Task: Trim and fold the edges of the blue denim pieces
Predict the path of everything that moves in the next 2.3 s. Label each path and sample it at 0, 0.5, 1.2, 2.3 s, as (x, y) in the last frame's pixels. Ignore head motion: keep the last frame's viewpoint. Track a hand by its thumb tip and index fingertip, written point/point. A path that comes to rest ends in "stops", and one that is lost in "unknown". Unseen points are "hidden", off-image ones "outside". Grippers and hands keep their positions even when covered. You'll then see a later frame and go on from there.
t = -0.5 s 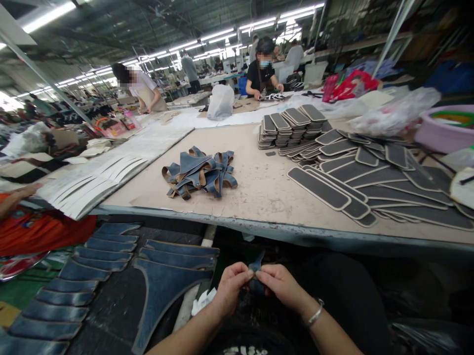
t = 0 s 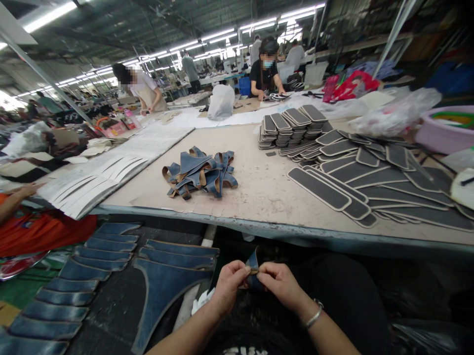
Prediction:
left hand: (249, 267)/(246, 277) (252, 273)/(254, 271) (256, 272)/(253, 277) (252, 281)/(250, 284)

